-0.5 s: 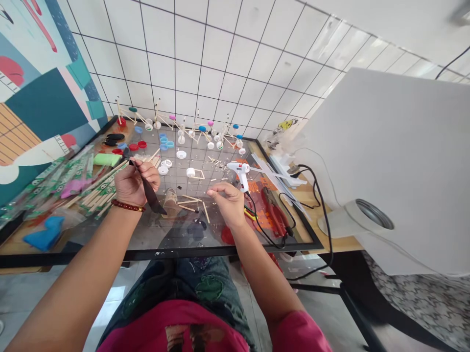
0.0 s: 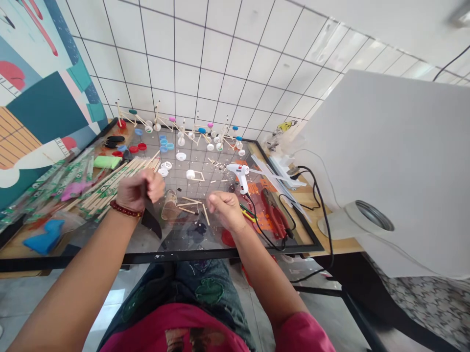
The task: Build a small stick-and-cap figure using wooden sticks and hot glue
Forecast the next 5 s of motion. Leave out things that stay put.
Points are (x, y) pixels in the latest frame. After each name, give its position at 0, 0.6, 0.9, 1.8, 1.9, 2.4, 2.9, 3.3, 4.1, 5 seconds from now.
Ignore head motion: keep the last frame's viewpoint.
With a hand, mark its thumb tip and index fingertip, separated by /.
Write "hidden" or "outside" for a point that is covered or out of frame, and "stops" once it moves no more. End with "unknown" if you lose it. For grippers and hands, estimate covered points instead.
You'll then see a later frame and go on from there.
black rectangular sheet: (151, 217) (175, 228) (178, 226) (176, 222) (177, 220) (177, 214) (173, 195) (180, 210) (175, 225) (175, 225)
left hand: (149, 168)/(146, 184) (199, 207)/(192, 211) (198, 203)/(192, 209) (195, 195)/(187, 195) (195, 195)/(187, 196) (194, 191)/(186, 193) (179, 175)/(170, 178) (186, 183)/(182, 186) (195, 186)/(193, 165) (197, 169)/(203, 176)
right hand: (206, 201)/(209, 214) (186, 208)/(201, 216) (188, 204)/(202, 214) (188, 198)/(198, 207) (189, 198)/(198, 207) (193, 199)/(199, 205) (207, 185)/(205, 195) (198, 192)/(197, 199) (230, 173)/(215, 185) (218, 178)/(214, 175)

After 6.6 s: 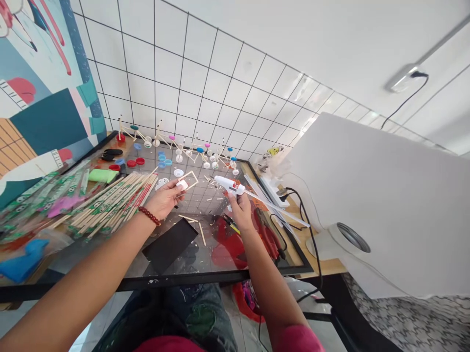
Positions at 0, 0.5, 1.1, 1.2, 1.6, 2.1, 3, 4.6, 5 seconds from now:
wooden stick frame with white cap: (187, 182) (186, 184) (183, 182) (182, 182) (183, 182) (188, 186) (187, 190) (184, 192) (187, 197)
white hot glue gun: (231, 186) (232, 186) (233, 187) (232, 187) (231, 187) (230, 188) (226, 191) (239, 192) (239, 192)
left hand: (187, 188)/(184, 182) (184, 185)/(181, 180) (186, 191)/(177, 177) (186, 191)/(175, 178) (188, 192)/(174, 180) (181, 182)/(185, 185) (180, 176)/(183, 192) (191, 191)/(184, 191) (189, 194)/(187, 193)

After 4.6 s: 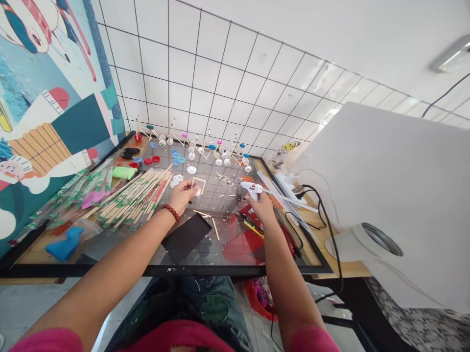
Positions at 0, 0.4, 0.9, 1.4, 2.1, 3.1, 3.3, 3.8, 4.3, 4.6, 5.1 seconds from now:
wooden stick frame with white cap: (198, 188) (200, 193) (197, 193) (198, 193) (198, 193) (195, 191) (196, 192) (204, 205) (206, 207) (204, 188) (201, 193)
left hand: (204, 187)/(197, 187) (202, 190)/(201, 189) (200, 192)/(199, 189) (200, 194)/(197, 190) (193, 195)/(196, 187) (198, 175)/(205, 183) (194, 176)/(206, 181) (195, 175)/(202, 183) (209, 215)/(211, 207) (208, 189)/(208, 184) (205, 190)/(199, 188)

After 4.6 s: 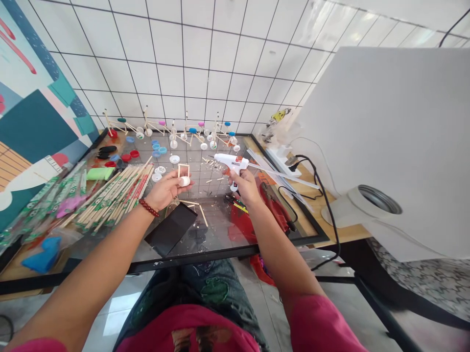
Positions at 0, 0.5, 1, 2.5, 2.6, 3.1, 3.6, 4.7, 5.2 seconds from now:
white hot glue gun: (232, 162) (232, 163) (231, 164) (230, 164) (228, 165) (225, 166) (222, 170) stops
left hand: (187, 177)/(190, 172) (186, 179)/(181, 178) (187, 184)/(182, 176) (188, 187)/(181, 179) (188, 186)/(182, 181) (185, 175)/(183, 173) (188, 176)/(185, 176) (189, 176)/(187, 177) (192, 178)/(187, 177)
right hand: (227, 169)/(226, 172) (226, 169)/(225, 172) (227, 169)/(226, 174) (224, 170)/(223, 169) (223, 171)/(223, 170) (223, 173)/(221, 176) (221, 178)/(220, 180) stops

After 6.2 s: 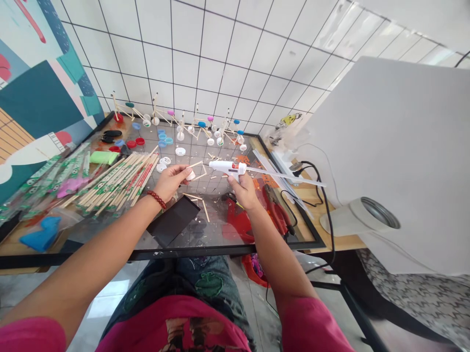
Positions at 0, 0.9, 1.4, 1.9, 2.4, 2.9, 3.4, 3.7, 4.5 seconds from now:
black rectangular sheet: (173, 221) (173, 221) (173, 221) (173, 221) (173, 221) (173, 221) (173, 221) (173, 222) (201, 195)
white hot glue gun: (229, 167) (258, 164) stops
left hand: (196, 169)/(191, 170) (196, 173)/(189, 168) (194, 172)/(188, 169) (193, 173)/(188, 171) (189, 173)/(184, 166) (187, 172)/(182, 170) (186, 194)/(176, 193) (188, 203)/(183, 196) (196, 182)/(187, 181)
right hand: (228, 175)/(225, 172) (247, 170)/(250, 165) (248, 174)/(253, 166) (254, 188)/(258, 192) (204, 190)/(204, 190) (211, 182)/(208, 183) (203, 192)/(203, 193) (200, 201)/(200, 198) (203, 180)/(200, 181)

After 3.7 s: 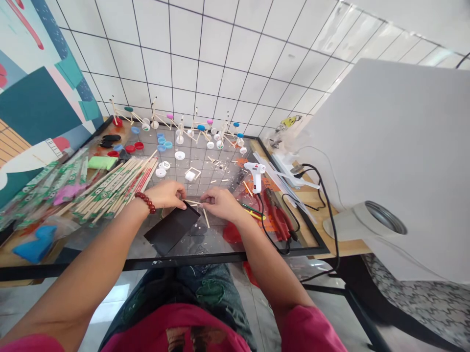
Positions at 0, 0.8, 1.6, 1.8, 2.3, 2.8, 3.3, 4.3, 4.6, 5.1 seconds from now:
black rectangular sheet: (172, 229) (201, 201) (200, 209) (200, 206) (201, 211) (204, 212) (189, 202) (184, 200) (181, 196) (181, 193)
yellow and black snips: (253, 213) (253, 213) (253, 213) (253, 213) (253, 213) (253, 213) (253, 213) (241, 205) (240, 200) (225, 172)
left hand: (187, 209)/(182, 201) (195, 187)/(186, 186) (205, 186)/(195, 189) (204, 183)/(196, 186) (209, 190)/(199, 195) (212, 189)/(200, 195) (206, 186)/(197, 186) (200, 181)/(193, 183) (194, 178)/(186, 175) (194, 181)/(185, 177)
right hand: (200, 206)/(199, 203) (202, 186)/(200, 186) (201, 191)/(201, 183) (203, 187)/(200, 182) (200, 187)/(203, 192) (202, 185)/(206, 192) (202, 186)/(205, 193) (247, 208)/(246, 207) (245, 203)/(244, 201) (210, 174)/(213, 172)

